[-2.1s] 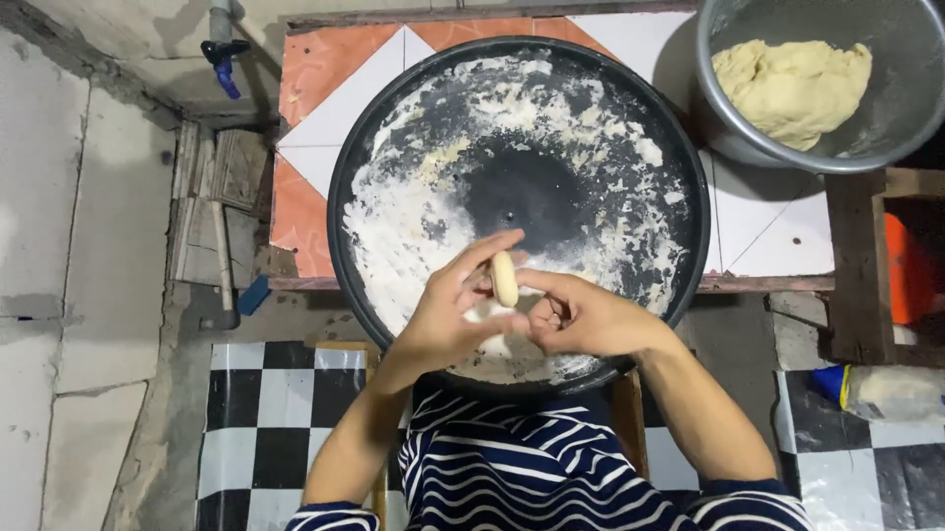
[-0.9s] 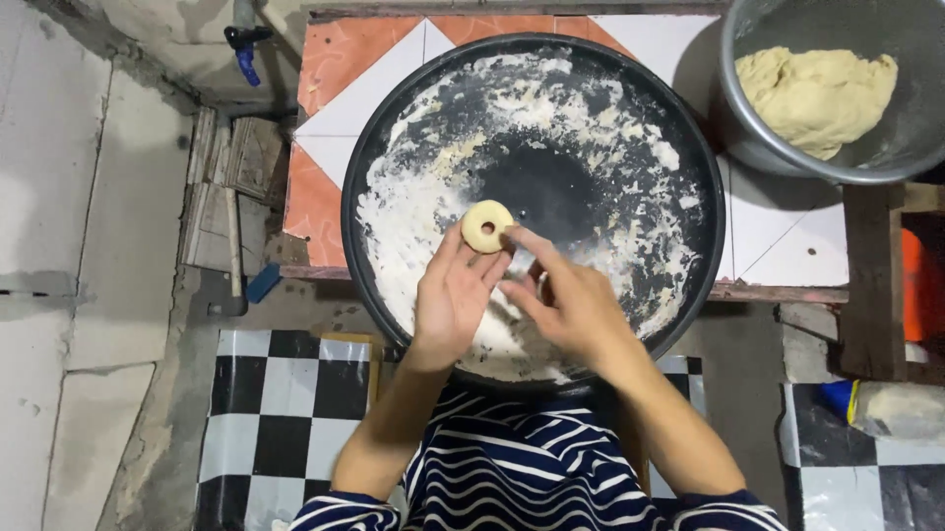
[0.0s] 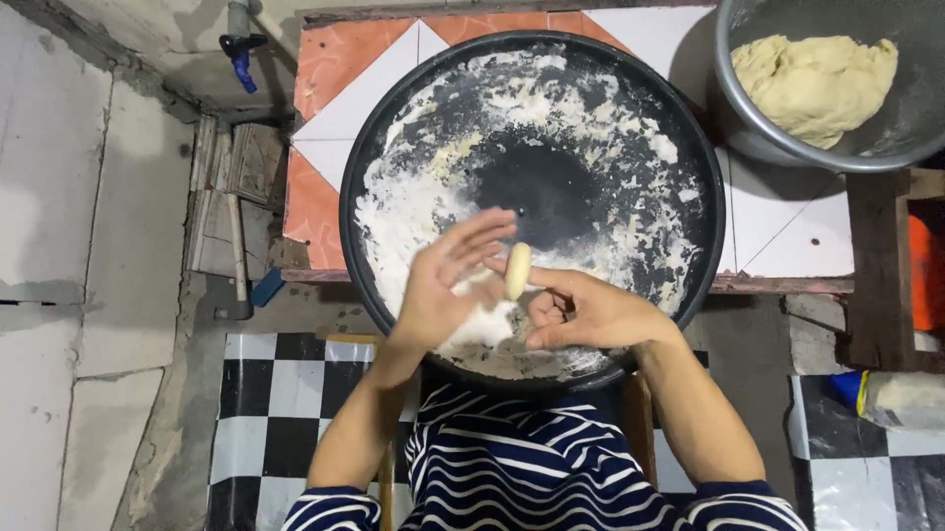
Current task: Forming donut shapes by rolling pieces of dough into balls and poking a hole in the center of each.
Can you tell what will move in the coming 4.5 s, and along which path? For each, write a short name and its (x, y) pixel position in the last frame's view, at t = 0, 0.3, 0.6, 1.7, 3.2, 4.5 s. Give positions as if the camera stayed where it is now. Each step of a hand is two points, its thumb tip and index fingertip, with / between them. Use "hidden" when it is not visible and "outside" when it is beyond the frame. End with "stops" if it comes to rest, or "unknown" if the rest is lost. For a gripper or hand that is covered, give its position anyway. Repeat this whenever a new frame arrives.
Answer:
small dough ring: (517, 271) (523, 272) (534, 269) (544, 281) (524, 290) (531, 286)
left hand: (513, 287)/(503, 217) (535, 309)/(534, 235) (544, 307)/(538, 245) (557, 332)/(557, 262) (540, 334)/(542, 263) (538, 329)/(544, 269)
right hand: (525, 349)/(492, 267) (534, 338)/(496, 263) (533, 333)/(498, 291) (532, 324)/(547, 321) (527, 332)/(554, 335) (531, 327)/(542, 327)

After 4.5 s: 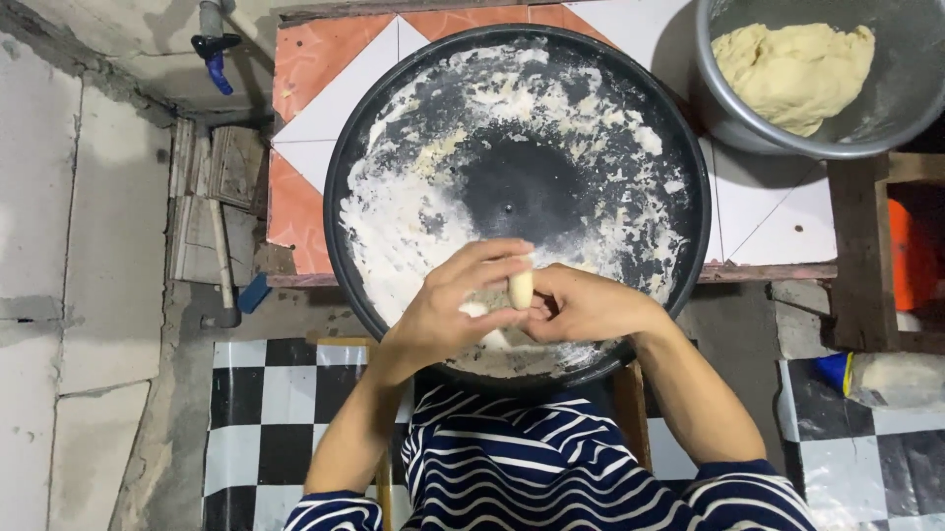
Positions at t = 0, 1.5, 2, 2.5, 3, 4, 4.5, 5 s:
small dough ring: (521, 285) (471, 259) (482, 246) (515, 270) (528, 267) (538, 274) (534, 281) (536, 285)
left hand: (530, 327)/(533, 267) (446, 235)/(477, 214) (490, 262)/(489, 205) (511, 279)/(507, 237) (531, 296)/(527, 242) (554, 312)/(550, 249) (545, 288)/(533, 242) (550, 336)/(550, 256)
right hand: (522, 325)/(533, 325) (530, 279)/(496, 224) (530, 267)/(497, 211) (599, 256)/(519, 212) (616, 250)/(525, 201) (609, 269)/(521, 205) (604, 280)/(508, 224) (615, 281)/(520, 239)

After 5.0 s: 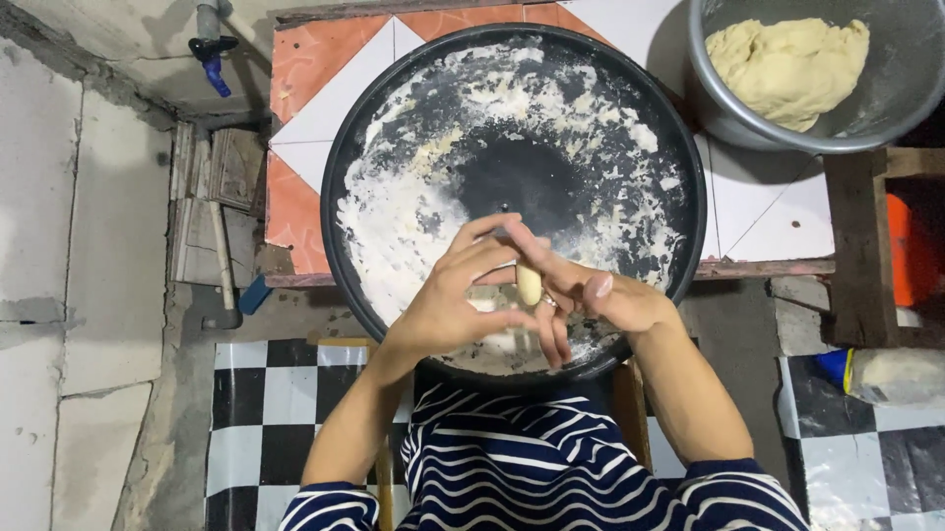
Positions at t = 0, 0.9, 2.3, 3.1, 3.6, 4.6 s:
small dough ring: (529, 280) (525, 284) (519, 278) (511, 250) (506, 248) (630, 95)
left hand: (542, 331)/(542, 252) (538, 310)/(535, 250) (529, 313)/(525, 224) (554, 314)/(513, 212) (523, 280)/(498, 221) (493, 311)/(494, 287)
right hand: (607, 275)/(513, 235) (604, 292)/(499, 242) (596, 304)/(499, 231) (599, 263)/(525, 179) (578, 251)/(518, 186) (587, 122)/(650, 45)

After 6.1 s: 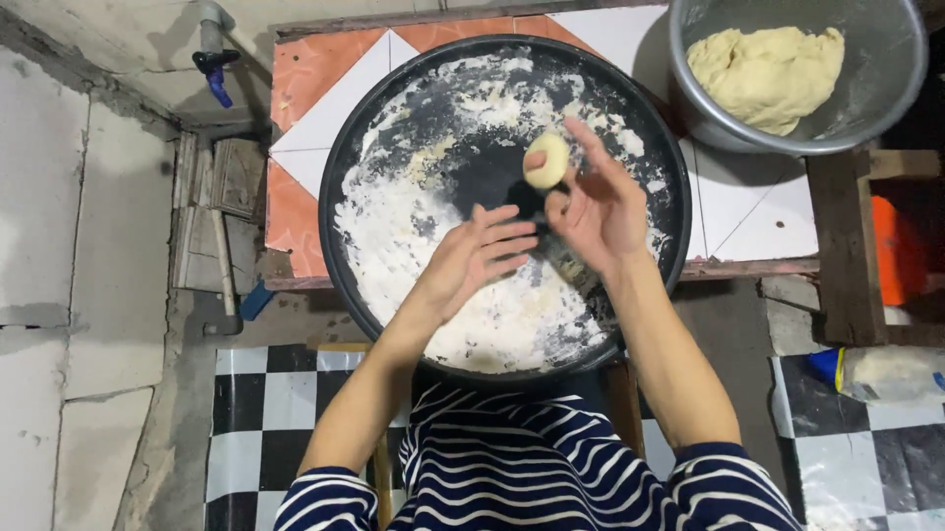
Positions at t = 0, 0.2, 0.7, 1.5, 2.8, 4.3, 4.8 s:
small dough ring: (545, 159) (518, 199) (541, 143) (504, 179) (554, 135) (475, 234) (506, 225)
left hand: (482, 207)/(519, 211) (455, 164)/(515, 172) (479, 264)/(488, 226) (481, 284)/(480, 256) (477, 241)/(494, 204) (441, 200)/(485, 193) (486, 214)/(500, 193)
right hand: (592, 153)/(564, 124) (554, 184)/(524, 156) (520, 163)/(553, 96) (502, 205)/(490, 173) (533, 165)/(559, 96) (530, 190)/(525, 172) (554, 211)/(532, 183)

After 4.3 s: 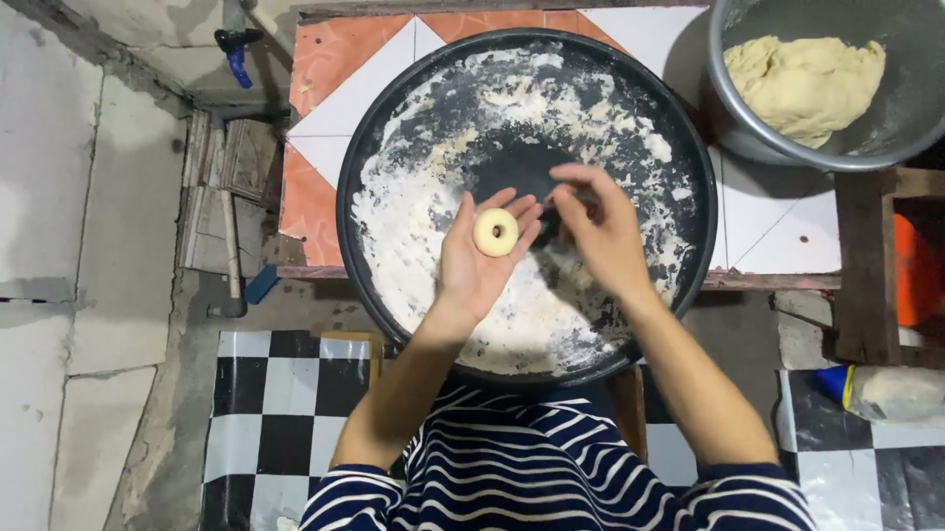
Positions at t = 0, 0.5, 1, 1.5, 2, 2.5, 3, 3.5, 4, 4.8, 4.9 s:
small dough ring: (496, 232) (531, 225) (548, 231) (546, 244) (554, 247) (561, 259) (556, 251) (560, 248) (564, 258) (547, 262) (543, 259)
left hand: (465, 195)/(509, 190) (512, 213)/(525, 191) (523, 195)/(526, 164) (546, 244)/(542, 224) (566, 281)/(559, 218) (574, 306)/(587, 233) (555, 251)/(543, 212) (574, 285)/(554, 217) (568, 304)/(555, 207) (444, 182)/(501, 173) (483, 195)/(548, 219)
right hand: (559, 191)/(555, 171) (583, 214)/(560, 184) (615, 217)/(575, 172) (648, 219)/(572, 175) (662, 226)/(571, 177) (681, 242)/(578, 182) (667, 263)/(569, 184) (652, 280)/(568, 180) (659, 278)/(560, 184) (573, 286)/(528, 200) (570, 278)/(526, 197)

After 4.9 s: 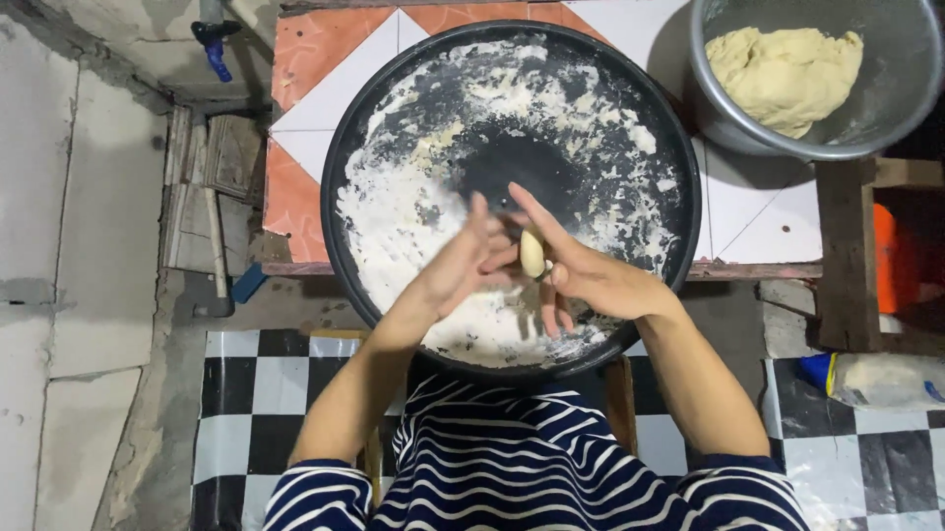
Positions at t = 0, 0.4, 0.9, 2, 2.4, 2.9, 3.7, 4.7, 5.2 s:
small dough ring: (532, 254) (523, 258) (525, 253) (521, 251) (510, 251) (555, 158) (523, 177) (545, 216) (574, 112)
left hand: (470, 190)/(537, 214) (482, 200)/(540, 226) (499, 216)/(524, 200) (488, 211)/(539, 233) (486, 215)/(518, 211) (470, 244)/(483, 208) (457, 252)/(464, 230) (464, 99)/(513, 47) (438, 225)/(458, 198)
right hand: (558, 272)/(513, 192) (546, 275)/(508, 207) (548, 278)/(512, 209) (548, 267)/(513, 190) (548, 256)/(517, 188) (561, 164)/(566, 120) (519, 195)/(508, 153) (562, 201)/(555, 167) (546, 140)/(581, 66)

